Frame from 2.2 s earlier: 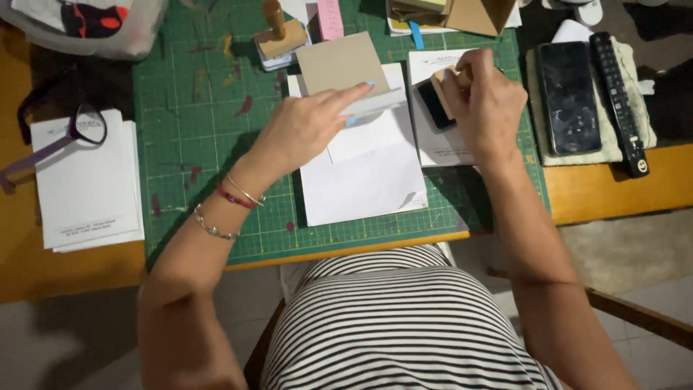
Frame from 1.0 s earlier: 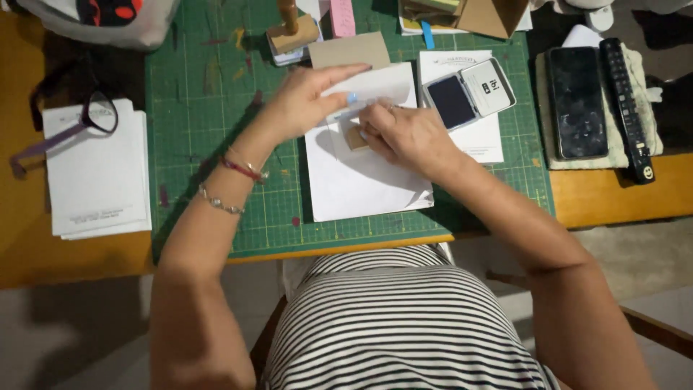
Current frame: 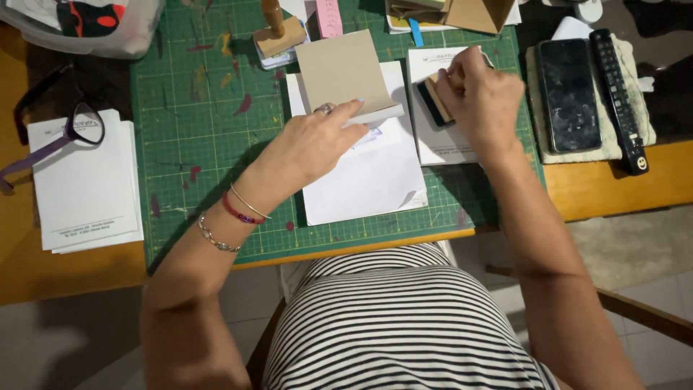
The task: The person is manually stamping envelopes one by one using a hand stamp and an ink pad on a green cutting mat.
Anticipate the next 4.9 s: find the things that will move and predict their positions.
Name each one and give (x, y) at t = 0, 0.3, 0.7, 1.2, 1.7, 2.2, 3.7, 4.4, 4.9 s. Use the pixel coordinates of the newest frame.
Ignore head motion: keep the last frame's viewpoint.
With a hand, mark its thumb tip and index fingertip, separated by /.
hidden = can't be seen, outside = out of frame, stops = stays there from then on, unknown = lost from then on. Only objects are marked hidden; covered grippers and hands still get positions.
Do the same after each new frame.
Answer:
wooden hand stamp: (442, 94) (442, 92) (444, 90) (443, 90) (445, 91) (453, 71) (405, 114) (442, 94) (443, 92)
left hand: (341, 131)/(357, 127) (352, 130)/(362, 126) (354, 157)/(358, 127) (346, 135)/(366, 123) (346, 122)/(363, 114) (335, 103)/(349, 79) (336, 96)/(349, 76) (343, 118)/(374, 112) (332, 124)/(335, 141)
right hand: (446, 63)/(463, 71) (442, 65)/(460, 71) (444, 64)/(462, 71) (446, 66)/(465, 66) (446, 66)/(467, 65) (463, 66)/(480, 58) (412, 99)/(419, 89) (435, 63)/(463, 73) (435, 72)/(453, 68)

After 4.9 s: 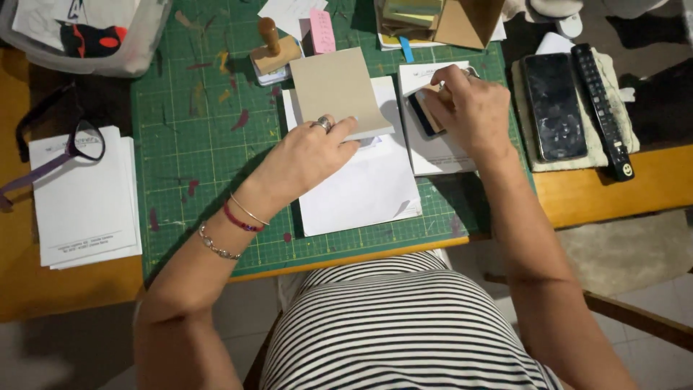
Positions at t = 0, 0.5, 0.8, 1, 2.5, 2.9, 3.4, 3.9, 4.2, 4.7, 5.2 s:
wooden hand stamp: (433, 107) (435, 105) (432, 104) (435, 102) (437, 101) (436, 104) (441, 144) (432, 169) (437, 167) (437, 101) (435, 96)
left hand: (327, 139)/(331, 156) (342, 146)/(358, 152) (335, 144)/(366, 144) (324, 136)/(369, 138) (333, 138)/(336, 143) (344, 136)/(334, 140) (352, 137)/(339, 139) (358, 145)/(346, 138) (344, 136)/(345, 137) (337, 120)/(347, 123) (335, 108)/(346, 91)
right hand: (425, 88)/(442, 85) (425, 85)/(442, 53) (425, 85)/(443, 80) (430, 80)/(448, 77) (439, 82)/(454, 76) (437, 80)/(449, 81) (423, 133)/(409, 107) (416, 161)/(377, 125) (423, 159)/(386, 123) (432, 82)/(450, 80) (434, 82)/(456, 72)

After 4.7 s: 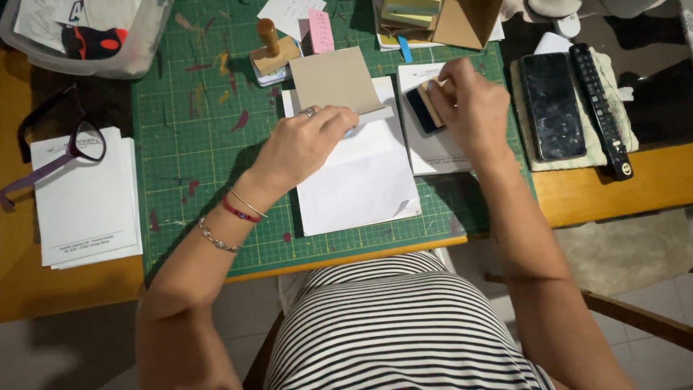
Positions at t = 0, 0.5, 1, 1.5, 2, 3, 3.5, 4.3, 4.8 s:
wooden hand stamp: (435, 101) (434, 96) (356, 145) (345, 144) (348, 147) (430, 101) stops
left hand: (336, 120)/(345, 123) (334, 108)/(345, 91) (331, 103)/(346, 85) (335, 100)/(346, 83) (334, 107)/(346, 89) (331, 118)/(355, 124) (342, 133)/(358, 130) (346, 167)/(352, 139) (344, 158)/(358, 135)
right hand: (430, 82)/(449, 80) (433, 82)/(455, 72) (360, 136)/(364, 120) (346, 136)/(353, 125) (353, 142)/(356, 128) (430, 84)/(443, 79) (429, 85)/(442, 78) (435, 86)/(449, 76) (436, 87)/(448, 76)

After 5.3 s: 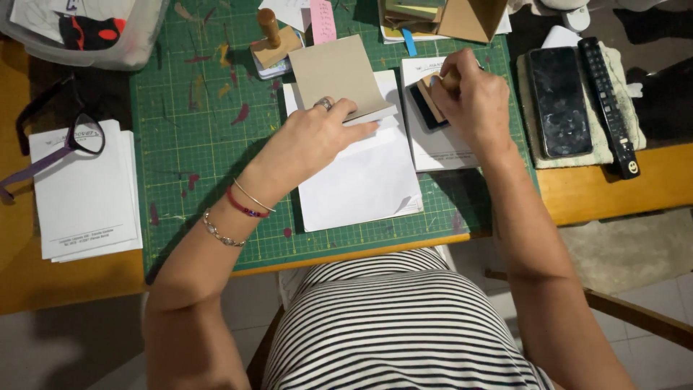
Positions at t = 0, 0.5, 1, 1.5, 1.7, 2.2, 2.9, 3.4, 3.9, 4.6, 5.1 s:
wooden hand stamp: (436, 95) (435, 97) (432, 97) (376, 133) (372, 143) (368, 147) (385, 137) (438, 95) stops
small notepad with cardboard cover: (340, 96) (349, 108) stops
left hand: (326, 124)/(370, 125) (368, 134)/(396, 120) (346, 106)/(372, 75) (344, 105)/(367, 69) (348, 105)/(368, 69) (348, 105)/(369, 70) (345, 109)/(368, 73) (344, 120)/(382, 117) (352, 137)/(375, 136) (357, 162)/(376, 137) (346, 143)/(378, 136)
right hand: (438, 79)/(451, 72) (437, 79)/(450, 72) (434, 78)/(449, 73) (389, 134)/(389, 123) (382, 144)/(380, 132) (377, 148)/(376, 135) (396, 137)/(393, 123) (439, 75)/(453, 72) (431, 77)/(444, 77) (437, 77)/(450, 75) (436, 78)/(449, 73)

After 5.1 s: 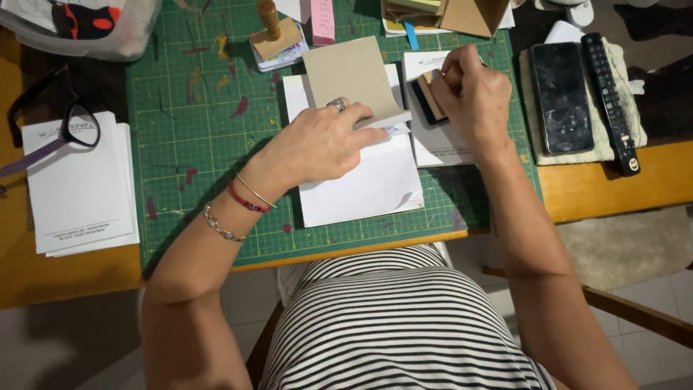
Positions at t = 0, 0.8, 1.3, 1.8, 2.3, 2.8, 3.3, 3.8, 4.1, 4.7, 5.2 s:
wooden hand stamp: (437, 92) (435, 93) (442, 91) (442, 91) (442, 91) (438, 95) (449, 82) (373, 137) (370, 141) (368, 144) (451, 88)
left hand: (348, 137)/(380, 131) (357, 137)/(379, 119) (359, 139)/(376, 125) (355, 142)/(377, 129) (360, 137)/(379, 120) (356, 131)/(375, 116) (350, 115)/(368, 95) (350, 102)/(364, 85) (348, 102)/(362, 91) (349, 109)/(362, 94) (348, 120)/(386, 99)
right hand: (439, 73)/(452, 68) (434, 75)/(450, 70) (433, 123)/(451, 92) (396, 329)/(437, 336) (555, 120)/(533, 146) (436, 81)/(453, 75) (443, 75)/(470, 61) (381, 142)/(377, 123) (371, 143)/(376, 127) (372, 146)/(380, 130) (453, 74)/(466, 66)

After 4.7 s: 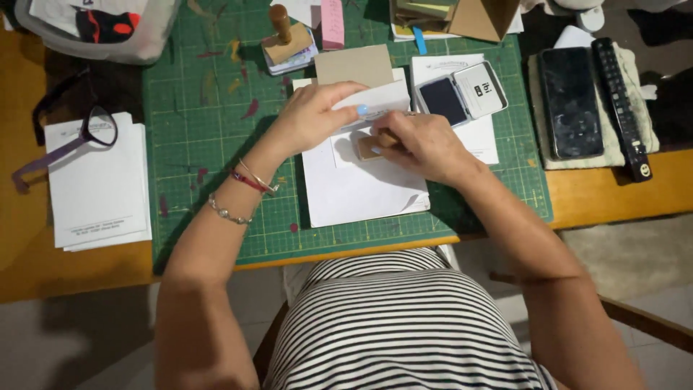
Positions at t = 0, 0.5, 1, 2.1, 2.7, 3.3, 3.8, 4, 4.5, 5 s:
wooden hand stamp: (375, 145) (457, 90) (444, 97) (446, 96) (447, 86) (377, 142) (371, 143) (370, 145) (460, 90) (444, 97)
left hand: (356, 111)/(369, 96) (355, 122)/(393, 101) (357, 131)/(382, 127) (355, 140)/(385, 134) (358, 122)/(380, 91) (353, 102)/(372, 79) (354, 102)/(373, 79) (353, 104)/(373, 81) (354, 120)/(376, 97) (353, 135)/(379, 130)
right hand: (378, 147)/(387, 132) (459, 76)/(473, 68) (441, 82)/(457, 77) (445, 82)/(459, 75) (447, 77)/(468, 62) (383, 144)/(384, 126) (377, 141)/(383, 129) (376, 138)/(381, 128) (463, 75)/(479, 68) (444, 83)/(460, 74)

